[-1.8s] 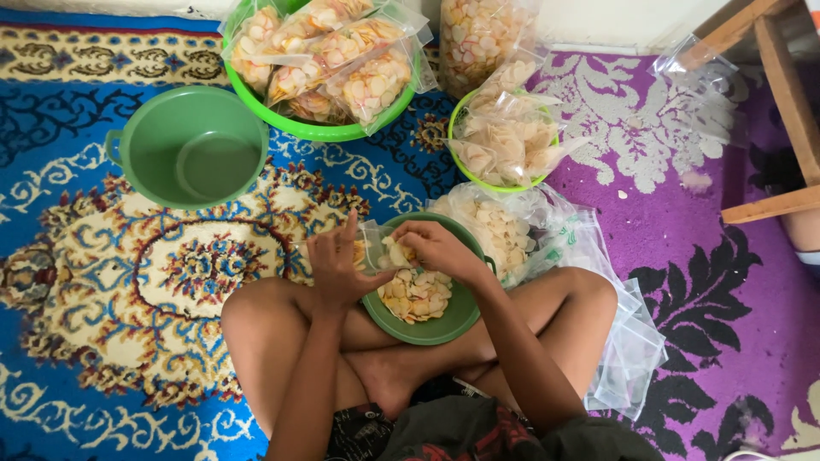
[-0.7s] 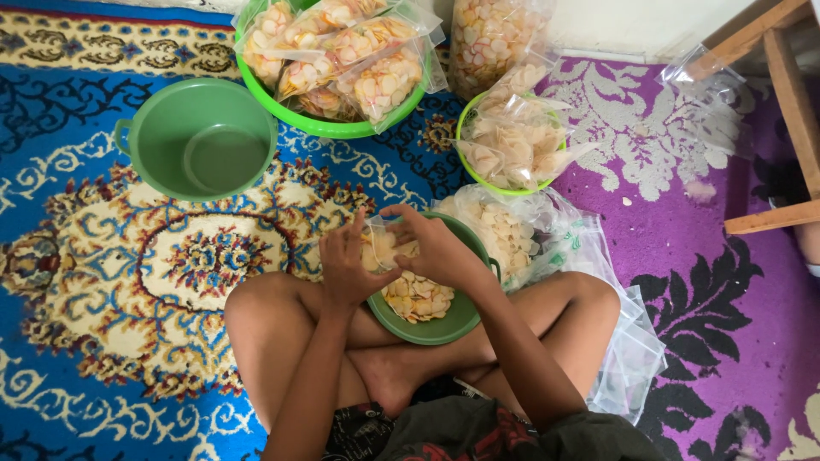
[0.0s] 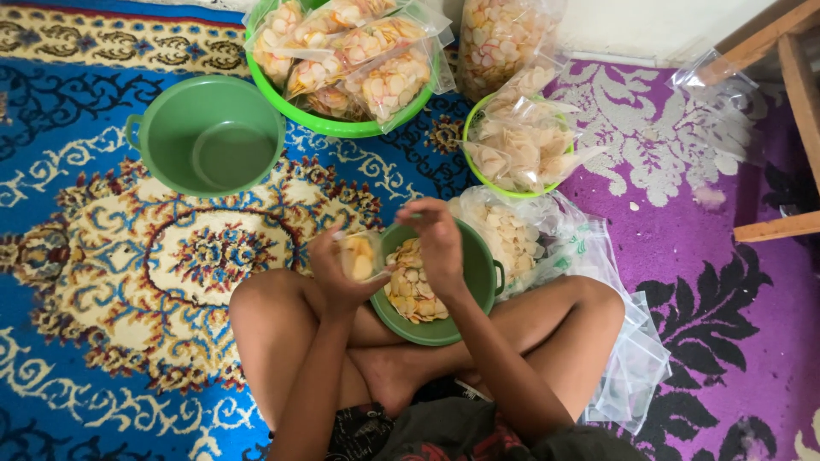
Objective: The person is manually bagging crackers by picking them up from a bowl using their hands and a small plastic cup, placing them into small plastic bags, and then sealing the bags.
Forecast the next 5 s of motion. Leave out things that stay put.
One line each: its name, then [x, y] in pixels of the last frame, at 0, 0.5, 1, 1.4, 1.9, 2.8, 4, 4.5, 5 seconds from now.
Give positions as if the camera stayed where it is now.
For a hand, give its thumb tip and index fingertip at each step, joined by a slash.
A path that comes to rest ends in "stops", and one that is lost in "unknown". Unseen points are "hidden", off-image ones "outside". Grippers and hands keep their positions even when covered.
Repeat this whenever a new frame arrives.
small clear zip bag of crackers: [359, 256] [321, 251] [336, 245] [336, 245] [337, 245] [369, 255] [406, 266] [422, 290] [393, 281]
handful of pale crackers: hidden hidden hidden [398, 296] [405, 276] [378, 246] hidden hidden hidden
left hand: [397, 268]/[338, 225] [366, 258]/[300, 230] [373, 251]/[315, 221] [375, 250]/[317, 221] [374, 251]/[318, 220] [401, 271]/[358, 222] [404, 326]/[391, 243] [402, 289]/[399, 264] [350, 274]/[362, 258]
right hand: [439, 222]/[410, 203] [425, 304]/[423, 288] [394, 312]/[391, 288] [400, 306]/[396, 290] [407, 283]/[407, 272] [389, 252]/[380, 238] [436, 275]/[405, 207] [465, 278]/[447, 282] [425, 302]/[438, 299]

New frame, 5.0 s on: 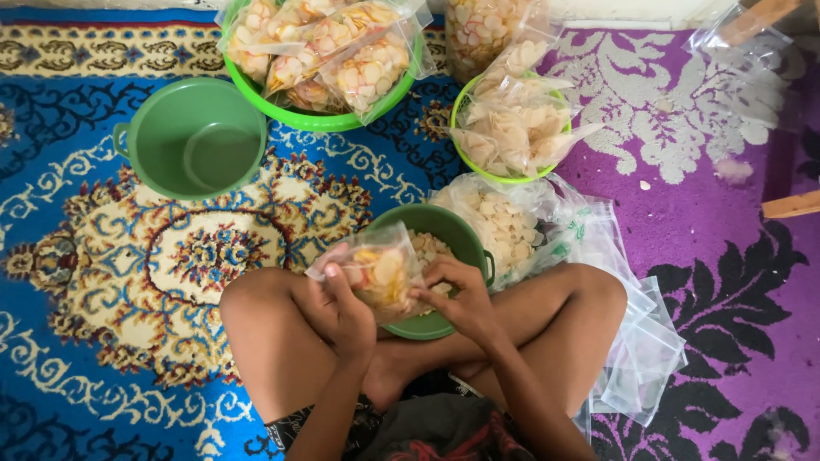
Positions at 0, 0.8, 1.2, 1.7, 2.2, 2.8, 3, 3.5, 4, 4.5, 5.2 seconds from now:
small clear zip bag of crackers: [378, 273] [427, 275] [419, 279] [424, 286] [424, 295] [420, 287] stops
left hand: [332, 267]/[346, 250] [429, 315]/[403, 243] [423, 283]/[415, 266] [422, 274]/[422, 268] [414, 272]/[413, 268] [415, 253]/[415, 250] [408, 251]/[412, 249] [395, 246]/[399, 247] [400, 244]/[399, 244] [409, 248]/[409, 247] [406, 248]/[406, 248]
right hand: [412, 293]/[426, 290] [453, 310]/[435, 260] [430, 294]/[428, 256] [425, 281]/[434, 278] [427, 269]/[432, 267] [423, 250]/[429, 254] [418, 247]/[424, 249] stops

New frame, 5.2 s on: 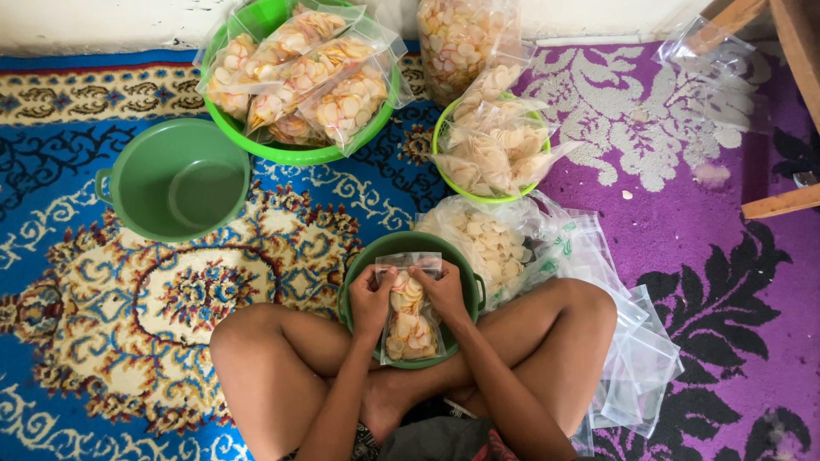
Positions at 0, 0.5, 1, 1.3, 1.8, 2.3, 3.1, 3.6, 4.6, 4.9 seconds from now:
small clear zip bag of crackers: [410, 310] [409, 310] [406, 313] [406, 313] [405, 316] [405, 314] [403, 319] [409, 331] stops
left hand: [393, 271]/[394, 271] [397, 270]/[396, 270] [400, 274]/[399, 276] [404, 274]/[402, 275] [401, 276]/[399, 279] [401, 273]/[397, 280] [392, 338]/[392, 314] [400, 345]/[397, 332] [390, 348]/[390, 334] [381, 346]/[384, 336]
right hand: [408, 272]/[413, 269] [407, 272]/[413, 271] [405, 273]/[409, 274] [406, 274]/[410, 274] [403, 277]/[410, 275] [406, 270]/[412, 278] [425, 308]/[427, 301] [415, 339]/[413, 331] stops

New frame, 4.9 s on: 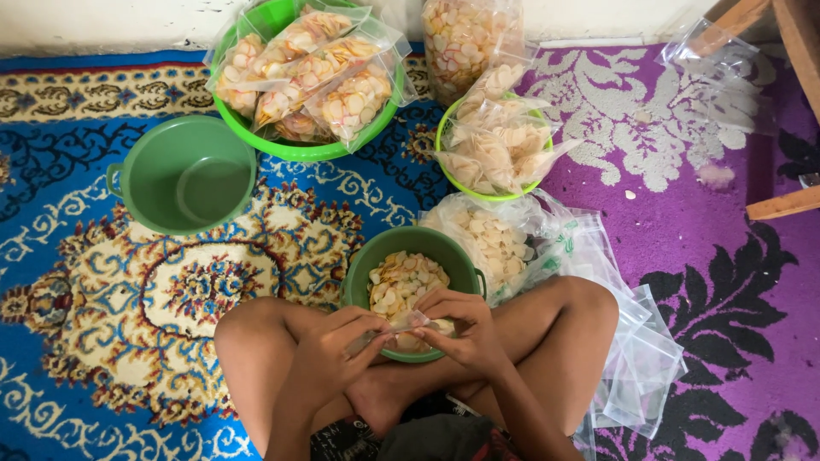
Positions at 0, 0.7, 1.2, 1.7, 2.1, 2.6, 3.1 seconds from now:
small clear zip bag of crackers: [411, 330] [411, 327] [412, 325] [401, 319] [337, 230] [302, 115] [294, 115]
left hand: [383, 341]/[386, 330] [369, 341]/[370, 331] [371, 345]/[371, 333] [361, 339]/[359, 326] [277, 292]/[248, 268] [278, 264]/[278, 255] [314, 274]/[314, 267]
right hand: [415, 335]/[420, 326] [424, 324]/[424, 316] [429, 313]/[431, 305] [424, 314]/[421, 292] [378, 216]/[364, 201] [307, 109]/[293, 84] [554, 199]/[559, 196]

